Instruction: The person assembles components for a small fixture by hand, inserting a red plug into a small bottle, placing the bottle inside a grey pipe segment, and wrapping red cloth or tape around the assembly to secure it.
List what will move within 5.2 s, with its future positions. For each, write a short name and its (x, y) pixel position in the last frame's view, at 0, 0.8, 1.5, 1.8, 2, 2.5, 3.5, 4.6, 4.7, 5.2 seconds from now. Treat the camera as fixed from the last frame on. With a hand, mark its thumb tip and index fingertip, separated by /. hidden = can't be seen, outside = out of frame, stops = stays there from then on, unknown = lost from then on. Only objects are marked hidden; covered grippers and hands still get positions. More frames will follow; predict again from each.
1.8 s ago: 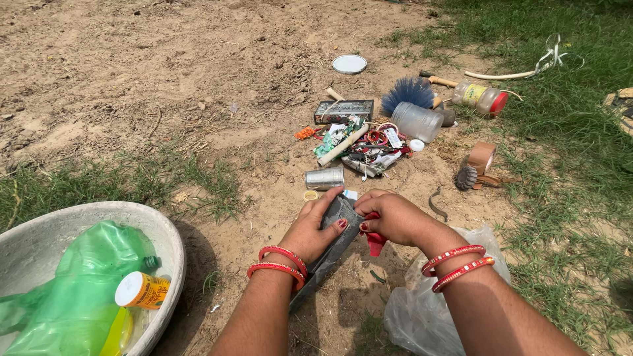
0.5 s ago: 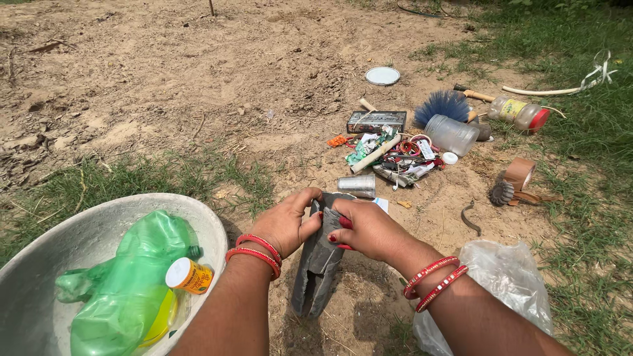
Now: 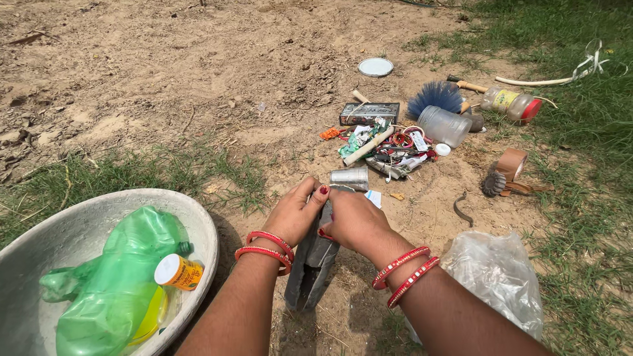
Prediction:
grey split pipe segment: (315, 255) (315, 246) (317, 250) (324, 258) (319, 250) (313, 236) (310, 249) (316, 238) stops
red cloth piece: (324, 234) (346, 224) (329, 239) (325, 225) (323, 217) (337, 215) hidden hidden hidden hidden
left hand: (326, 189)/(320, 193) (309, 191)/(309, 187) (329, 171)/(321, 186) (329, 167)/(322, 189) (320, 158)/(315, 183) (315, 159)/(305, 180) (338, 162)/(328, 178) (315, 183)/(301, 159) (317, 183)/(304, 160) (310, 180)/(302, 160)
right hand: (321, 233)/(328, 208) (332, 234)/(335, 216) (335, 230)/(335, 199) (331, 214)/(335, 206) (325, 218)/(327, 205) (331, 226)/(334, 210) (332, 238)/(327, 228) (340, 229)/(338, 223) (341, 229)/(338, 223) (335, 229)/(328, 223)

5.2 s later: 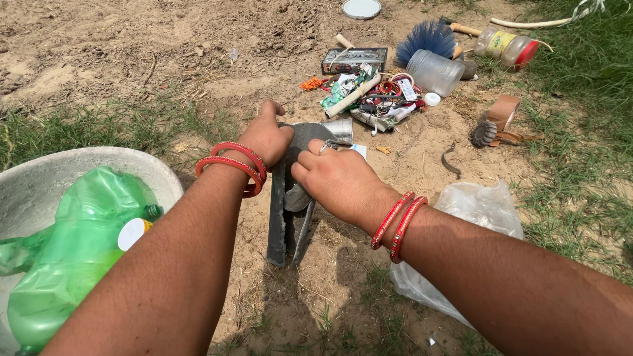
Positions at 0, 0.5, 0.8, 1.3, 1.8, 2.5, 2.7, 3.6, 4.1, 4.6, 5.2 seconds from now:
grey split pipe segment: (294, 198) (280, 213) (279, 213) (286, 209) (282, 198) (281, 195) (278, 196) (289, 196) (290, 185) (286, 180) (310, 168)
red cloth piece: hidden hidden hidden hidden hidden hidden hidden (328, 173) (303, 236) (298, 205) (333, 202)
left hand: (286, 131)/(277, 110) (287, 126)/(281, 117) (289, 127)/(286, 119) (293, 144)/(266, 122) (276, 150)/(272, 118) (287, 147)/(277, 116) (289, 149)/(278, 119) (300, 140)/(282, 114) (284, 142)/(258, 119) (278, 133)/(248, 119) (291, 167)/(269, 156)
right hand: (314, 183)/(306, 177) (296, 206)/(295, 194) (294, 203)/(291, 191) (304, 192)/(298, 182) (297, 194)/(289, 185) (275, 217)/(288, 192) (278, 204)/(287, 190) (311, 204)/(303, 191) (295, 200)/(300, 216) (302, 173)/(288, 187) (337, 175)/(334, 186)

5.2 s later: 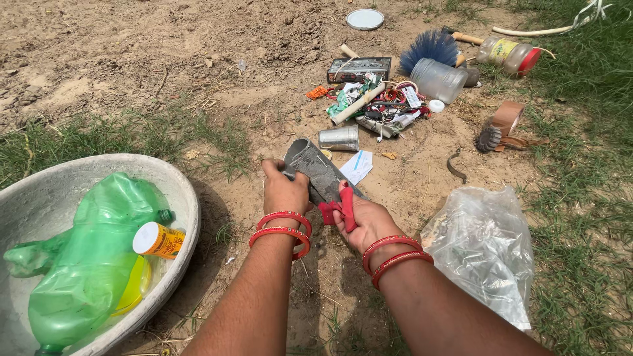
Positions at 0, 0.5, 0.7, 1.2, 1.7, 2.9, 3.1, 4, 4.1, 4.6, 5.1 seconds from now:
grey split pipe segment: (318, 176) (321, 177) (327, 178) (357, 223) (327, 217) (302, 203) (298, 201) (265, 207) stops
red cloth piece: (340, 209) (342, 209) (349, 206) (373, 249) (340, 250) (338, 235) (341, 256) (334, 192) (352, 178) (338, 181) (355, 198)
small grey pipe fragment: hidden hidden hidden hidden hidden hidden hidden (335, 218) (332, 215) (321, 206) (307, 176)
left hand: (300, 175)/(280, 165) (299, 171)/(288, 171) (287, 165)/(297, 165) (351, 195)/(322, 172) (328, 181)/(297, 177) (308, 215)/(285, 214) (308, 218)/(283, 219) (309, 171)/(316, 181) (333, 170)/(332, 181) (298, 176)/(320, 180) (311, 171)/(322, 167)
right hand: (344, 182)/(341, 193) (347, 183)/(341, 190) (355, 181)/(350, 189) (363, 241)/(368, 222) (339, 250)/(331, 215) (333, 238)/(337, 228) (330, 241)/(336, 230) (325, 189)/(323, 185) (335, 184)/(337, 183) (337, 183)/(343, 175) (354, 199)/(353, 192)

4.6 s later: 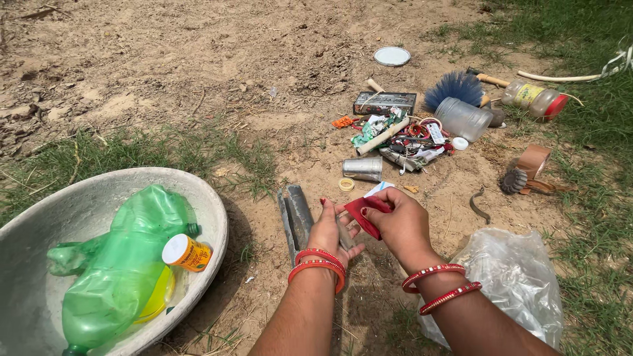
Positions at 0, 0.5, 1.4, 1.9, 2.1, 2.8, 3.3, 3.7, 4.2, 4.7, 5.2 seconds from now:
grey split pipe segment: (299, 227) (299, 227) (299, 227) (305, 235) (306, 231) (334, 242) (346, 245) (355, 254) (347, 268) (347, 258) (347, 258)
red cloth piece: (365, 213) (380, 231) (284, 232) (355, 263) (353, 266) (382, 268) (390, 280) (395, 283) (395, 290) (398, 281) (400, 286)
small grey pipe fragment: (343, 234) (332, 204) (143, 288) (168, 287) stops
left hand: (325, 204)/(345, 209) (338, 200)/(348, 197) (187, 192)/(143, 204) (314, 251)/(305, 240) (339, 273)/(313, 236) (368, 266)/(365, 251) (369, 259)/(374, 252) (364, 287)/(370, 267) (357, 287)/(367, 280) (367, 305)/(372, 257) (363, 298)/(372, 264)
right hand: (364, 215)/(369, 207) (379, 232)/(378, 225) (292, 234)/(282, 226) (354, 260)/(353, 257) (352, 261)/(351, 258) (382, 274)/(389, 248) (393, 279)/(393, 257) (397, 286)/(398, 261) (392, 298)/(390, 265) (386, 282)/(393, 267) (390, 284)/(395, 265)

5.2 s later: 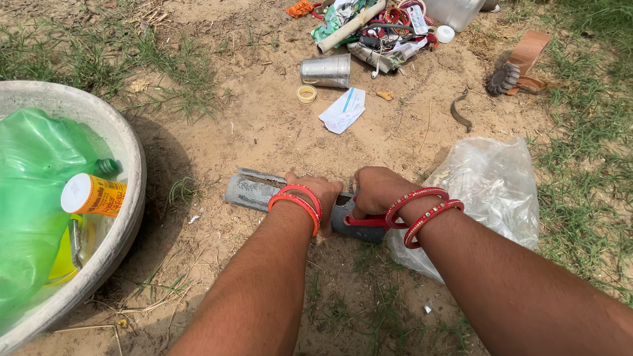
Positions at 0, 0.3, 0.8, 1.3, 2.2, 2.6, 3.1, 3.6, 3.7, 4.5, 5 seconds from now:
grey split pipe segment: (297, 201) (296, 204) (291, 208) (291, 212) (308, 188) (303, 215) (307, 209) (319, 197) (320, 196) (319, 190) (321, 210)
red cloth piece: (368, 222) (358, 223) (351, 221) (352, 221) (383, 210) (381, 222) (387, 223) (384, 209) (382, 210) (395, 190) (418, 217)
left hand: (323, 239)/(335, 197) (323, 238)/(332, 197) (325, 234)/(323, 190) (321, 236)/(320, 195) (333, 226)/(348, 172) (339, 242)/(337, 214) (340, 242)/(356, 181) (340, 218)/(349, 188) (342, 213)/(350, 186) (341, 221)/(347, 179) (357, 234)/(364, 196)
right hand: (355, 221)/(363, 197) (356, 221)/(361, 200) (355, 216)/(356, 194) (356, 217)/(353, 191) (368, 208)/(369, 192) (364, 222)/(363, 207) (363, 226)/(373, 208) (370, 208)/(381, 185) (369, 208)/(383, 182) (383, 168)/(397, 170) (391, 195)/(395, 190)

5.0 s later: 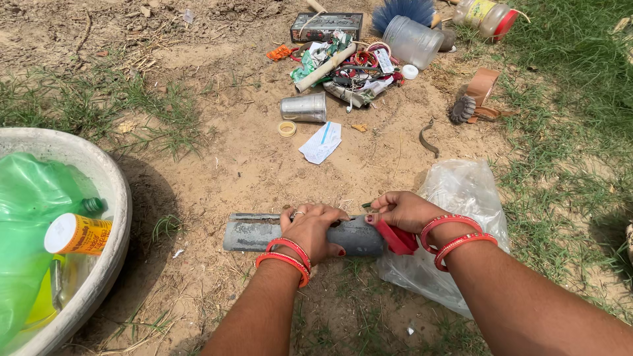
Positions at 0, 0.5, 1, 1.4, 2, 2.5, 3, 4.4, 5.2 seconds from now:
grey split pipe segment: (305, 234) (306, 237) (306, 236) (299, 233) (298, 238) (295, 240) (296, 236) (306, 233) (347, 233)
red cloth piece: (397, 237) (393, 260) (387, 262) (367, 238) (367, 231) hidden hidden (381, 236) hidden
left hand: (341, 256)/(345, 220) (338, 275)/(340, 224) (331, 274)/(340, 229) (342, 260)/(336, 222) (346, 253)/(335, 214) (348, 250)/(332, 210) (348, 250)/(331, 212) (342, 222)/(334, 197) (273, 159)/(288, 170)
right hand: (370, 218)/(374, 213) (367, 260)/(371, 227) (364, 259)/(364, 233) (367, 235)/(366, 214) (367, 228)/(371, 210) (366, 221)/(367, 215) (377, 233)/(364, 213) (386, 212)/(394, 204) (286, 192)/(289, 175)

